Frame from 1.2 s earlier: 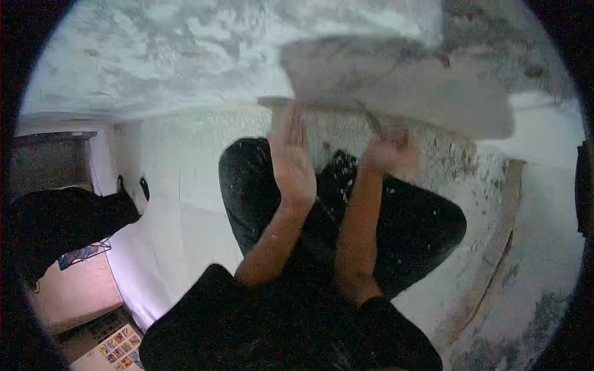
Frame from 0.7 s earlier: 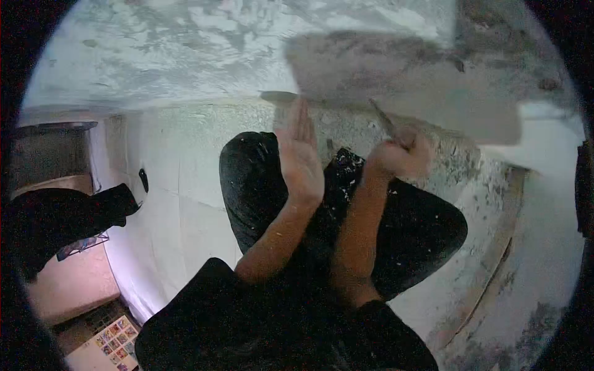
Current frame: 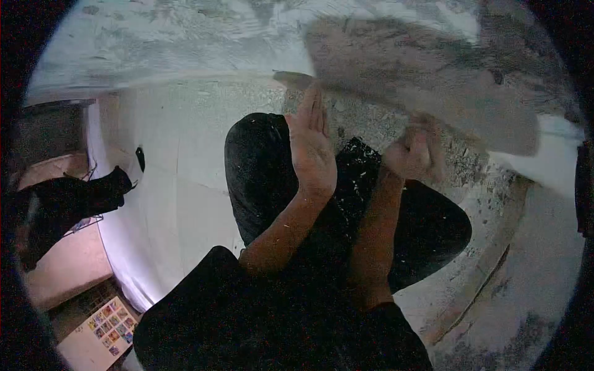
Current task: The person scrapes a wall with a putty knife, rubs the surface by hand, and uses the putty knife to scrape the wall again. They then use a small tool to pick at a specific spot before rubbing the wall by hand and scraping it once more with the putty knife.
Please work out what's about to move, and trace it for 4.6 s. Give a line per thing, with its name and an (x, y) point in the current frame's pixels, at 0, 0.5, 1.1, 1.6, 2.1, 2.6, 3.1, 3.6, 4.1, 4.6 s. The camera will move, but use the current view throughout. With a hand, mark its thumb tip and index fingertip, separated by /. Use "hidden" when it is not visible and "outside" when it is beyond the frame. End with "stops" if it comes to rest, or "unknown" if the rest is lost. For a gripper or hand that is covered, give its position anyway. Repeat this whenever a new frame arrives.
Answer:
putty knife with orange handle: (420, 128) (426, 116) (406, 117) (398, 120) (460, 196) (442, 224) (464, 203) (455, 188) hidden (458, 66)
left hand: (283, 116)/(313, 89) (275, 117)/(304, 91) (267, 120)/(303, 88) (244, 127)/(283, 86) (334, 132)/(362, 115) (427, 184)/(424, 175) unknown
right hand: (418, 145)/(414, 143) (375, 176)/(388, 169) (371, 167)/(365, 169) (357, 145)/(372, 144) (496, 226)/(479, 233) (469, 267)/(456, 251) (452, 223)/(443, 223) (445, 205)/(432, 200) unknown

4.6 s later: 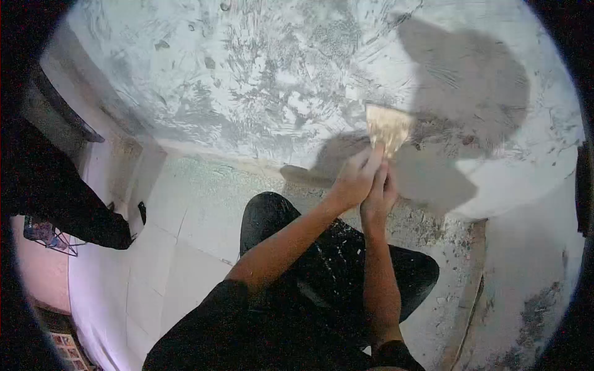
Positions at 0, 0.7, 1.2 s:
putty knife with orange handle: (386, 139) (392, 123) (390, 138)
left hand: (383, 159)/(379, 151) (391, 118)/(387, 144) (390, 140)/(385, 155)
right hand: (384, 163)/(372, 164) (385, 149)/(376, 143) (385, 165)/(373, 160)

